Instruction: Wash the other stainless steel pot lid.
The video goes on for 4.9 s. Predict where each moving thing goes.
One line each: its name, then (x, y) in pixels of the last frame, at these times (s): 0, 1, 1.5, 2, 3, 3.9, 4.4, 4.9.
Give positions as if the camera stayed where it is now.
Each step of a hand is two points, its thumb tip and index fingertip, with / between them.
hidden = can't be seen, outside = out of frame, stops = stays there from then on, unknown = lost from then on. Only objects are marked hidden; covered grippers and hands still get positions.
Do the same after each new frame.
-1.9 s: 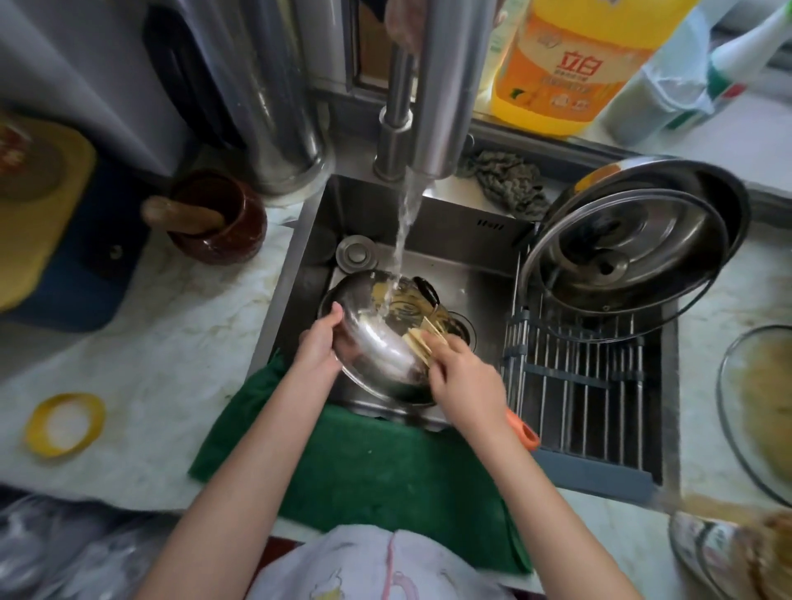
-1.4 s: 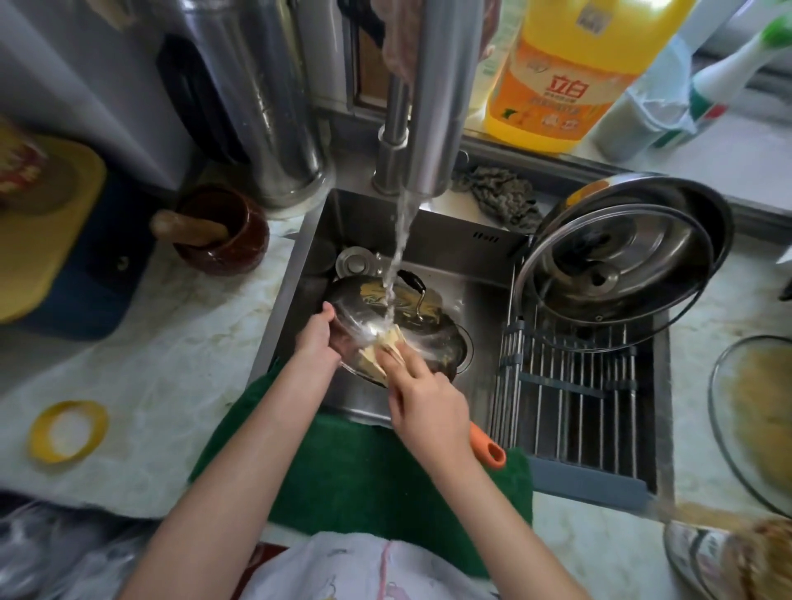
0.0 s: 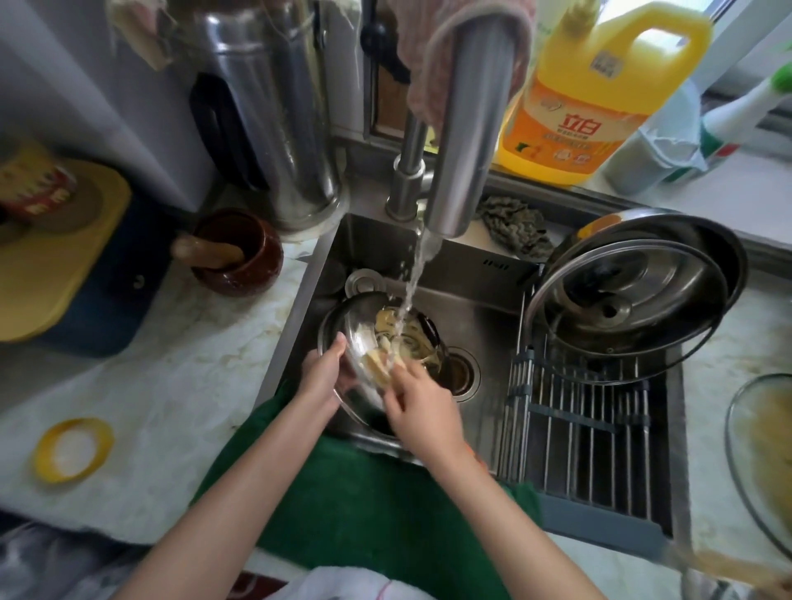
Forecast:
domed stainless steel pot lid with glass center: (381, 353) (403, 384) (407, 356) (407, 366) (415, 366) (432, 354) (422, 370) (429, 373)
bamboo pot brush with orange handle: (406, 391) (412, 329) (472, 343) (436, 359) (422, 358) (427, 351) (454, 357) (445, 358)
left hand: (345, 336)/(351, 351) (395, 401)/(350, 331) (394, 393)/(354, 323) (376, 370)/(341, 343) (409, 351)/(407, 317) (386, 374)/(383, 377) (396, 386)/(381, 338) (413, 357)/(410, 324)
right hand: (387, 386)/(382, 352) (368, 328)/(376, 321) (454, 342)/(481, 308) (418, 359)/(438, 331) (406, 352)/(425, 333) (428, 356)/(421, 331) (434, 349)/(452, 334) (420, 351)/(434, 336)

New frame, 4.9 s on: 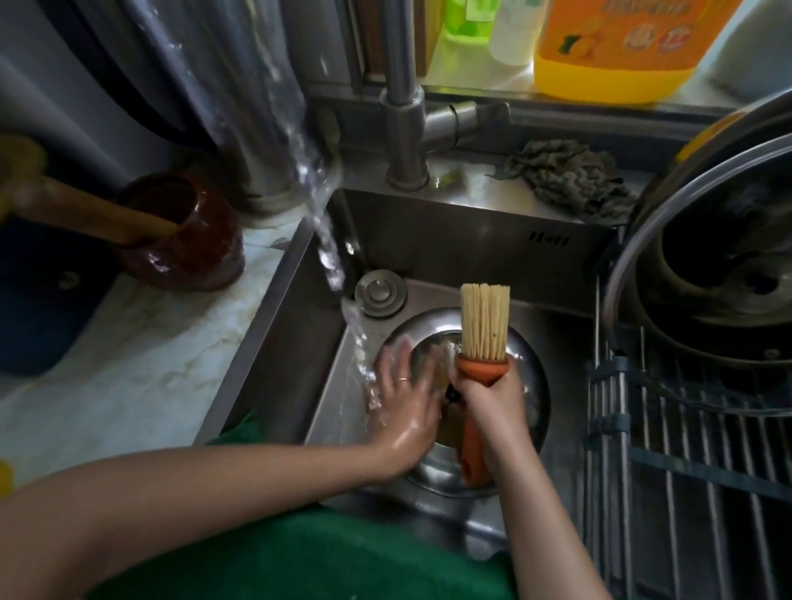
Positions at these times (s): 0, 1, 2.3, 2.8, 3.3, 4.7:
domed stainless steel pot lid with glass center: (458, 401) (452, 392) (486, 417) (549, 426) (509, 421) (563, 340)
bamboo pot brush with orange handle: (480, 377) (472, 372) (441, 265) (523, 236) (500, 229) (643, 122)
left hand: (435, 377)/(428, 332) (407, 340)/(397, 310) (388, 286)/(402, 303) (434, 317)/(420, 281) (444, 261)/(459, 219) (379, 271)/(387, 254)
right hand: (442, 368)/(462, 346) (433, 363)/(447, 346) (403, 284)/(395, 302) (455, 240)/(459, 249) (430, 241)/(426, 231) (551, 116)/(544, 137)

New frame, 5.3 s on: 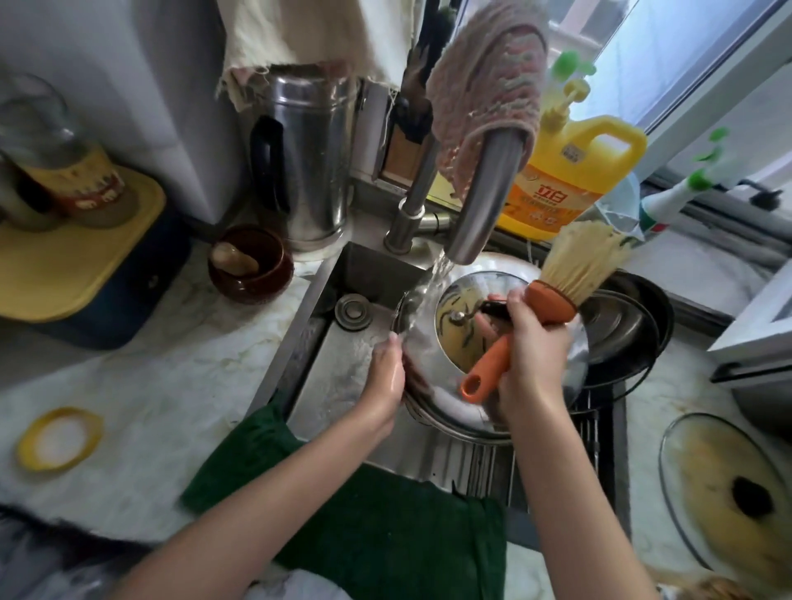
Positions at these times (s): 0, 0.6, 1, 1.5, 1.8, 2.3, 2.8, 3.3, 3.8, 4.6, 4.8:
domed stainless steel pot lid with glass center: (490, 346) (442, 391) (430, 386) (456, 383) (485, 366) (479, 350) (464, 393) (515, 371) (464, 370) (429, 394) (435, 400)
bamboo pot brush with orange handle: (540, 312) (498, 339) (494, 344) (488, 332) (511, 322) (517, 312) (557, 366) (590, 420) (514, 455) (413, 331) (471, 327)
left hand: (394, 332)/(421, 343) (401, 297)/(408, 311) (424, 288)/(426, 297) (450, 315)/(461, 279) (434, 319)/(436, 285) (414, 299)/(411, 270) (374, 346)/(376, 352) (450, 427)/(456, 410) (384, 407)/(402, 393) (362, 396)/(371, 390) (357, 398)/(371, 399)
right hand: (510, 289)/(519, 295) (455, 338)/(463, 347) (449, 340)/(445, 354) (449, 320)/(447, 327) (473, 306)/(480, 316) (481, 295)/(483, 303) (523, 341)/(510, 347) (559, 385)/(536, 376) (490, 404)/(481, 406) (439, 339)/(412, 319) (476, 311)/(471, 308)

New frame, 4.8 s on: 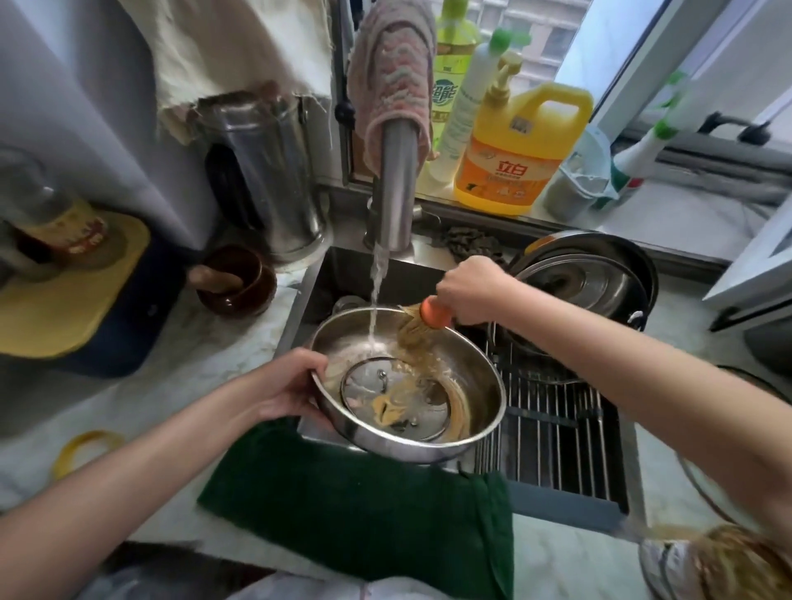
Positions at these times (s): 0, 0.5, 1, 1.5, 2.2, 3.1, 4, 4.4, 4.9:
domed stainless steel pot lid with glass center: (407, 384) (396, 374) (395, 368) (372, 339) (366, 331) (363, 316) (376, 321) (379, 341) (371, 327)
bamboo pot brush with orange handle: (441, 310) (367, 301) (374, 293) (420, 283) (439, 319) (441, 304) (411, 320) (458, 305) (409, 393)
left hand: (330, 390)/(349, 391) (320, 379)/(339, 378) (327, 375)/(338, 376) (315, 359)/(311, 294) (326, 360)/(301, 289) (317, 367)/(290, 292) (315, 373)/(311, 297) (316, 385)/(312, 300) (324, 365)/(298, 287)
right hand: (441, 294)/(440, 292) (390, 292)/(384, 295) (419, 297)/(405, 298) (438, 286)/(425, 270) (452, 322)/(446, 312) (459, 326)/(450, 295) (442, 360)/(418, 320) (484, 308)/(452, 281) (414, 380)/(414, 382)

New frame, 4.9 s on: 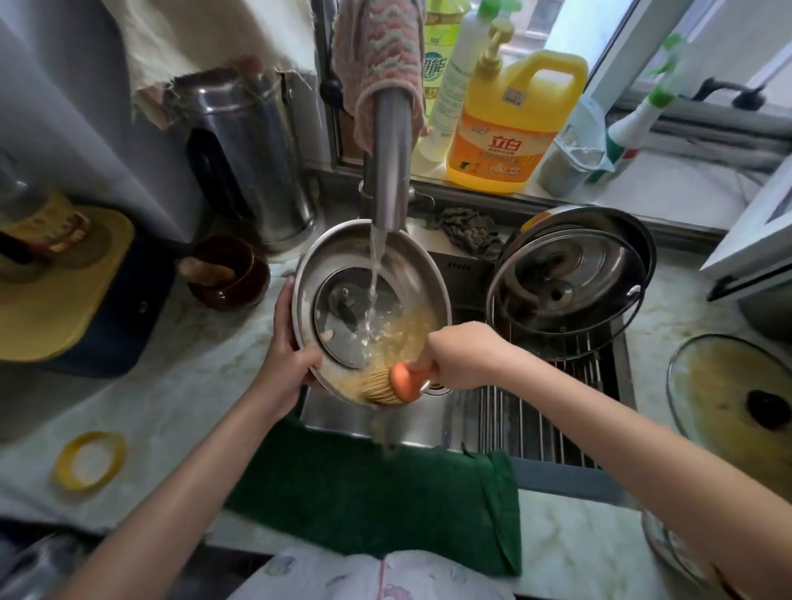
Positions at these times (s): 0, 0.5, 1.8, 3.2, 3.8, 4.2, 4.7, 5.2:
domed stainless steel pot lid with glass center: (371, 313) (368, 308) (377, 323) (378, 331) (360, 321) (358, 322) (369, 325) (372, 351)
bamboo pot brush with orange handle: (413, 377) (444, 323) (452, 307) (393, 319) (399, 340) (381, 283) (393, 389) (405, 281)
left hand: (326, 353)/(295, 275) (325, 354)/(291, 275) (339, 361)/(308, 283) (330, 369)/(329, 320) (309, 366)/(296, 304) (307, 359)/(288, 288) (336, 357)/(306, 287) (330, 370)/(307, 293)
right hand: (418, 364)/(417, 366) (444, 323)/(449, 321) (463, 314)/(455, 302) (413, 332)/(391, 296) (414, 354)/(404, 336) (405, 293)/(379, 259) (411, 387)/(404, 384) (432, 299)/(414, 272)

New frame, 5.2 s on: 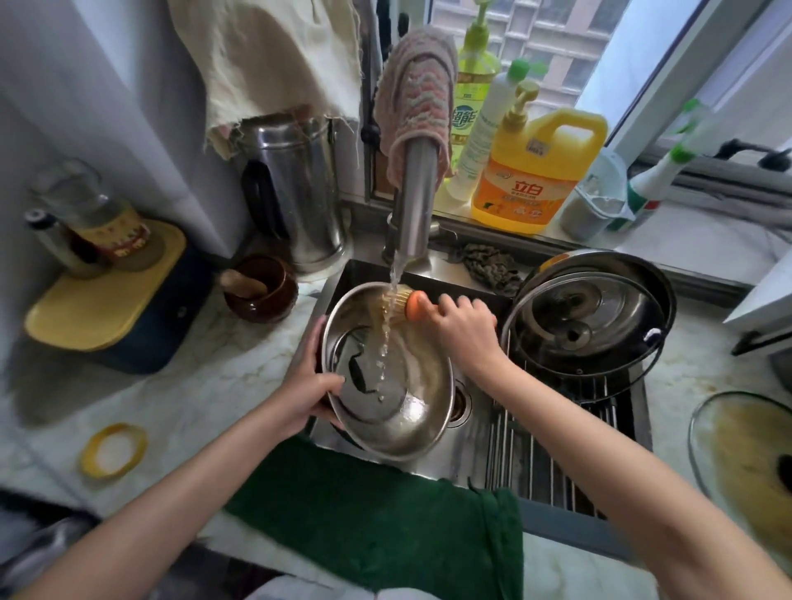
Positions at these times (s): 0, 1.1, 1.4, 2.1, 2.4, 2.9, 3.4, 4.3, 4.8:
domed stainless steel pot lid with glass center: (386, 371) (387, 321) (416, 299) (455, 289) (442, 277) (400, 326) (371, 323) (374, 326) (373, 330)
bamboo pot brush with orange handle: (423, 308) (497, 346) (533, 312) (593, 289) (576, 272) (512, 269) (441, 360) (408, 393) (406, 408)
left hand: (344, 386)/(331, 311) (328, 371)/(324, 309) (361, 355)/(356, 314) (394, 321)/(395, 310) (366, 314)/(369, 298) (337, 370)/(346, 356) (330, 372)/(324, 348) (337, 357)/(321, 313) (331, 360)/(319, 311)
right hand: (448, 327)/(432, 301) (461, 348)/(473, 347) (503, 326)/(504, 317) (555, 295)/(569, 309) (542, 284)/(557, 292) (488, 279)/(510, 289) (452, 379)/(438, 355) (412, 396)/(421, 393) (412, 411)/(406, 416)

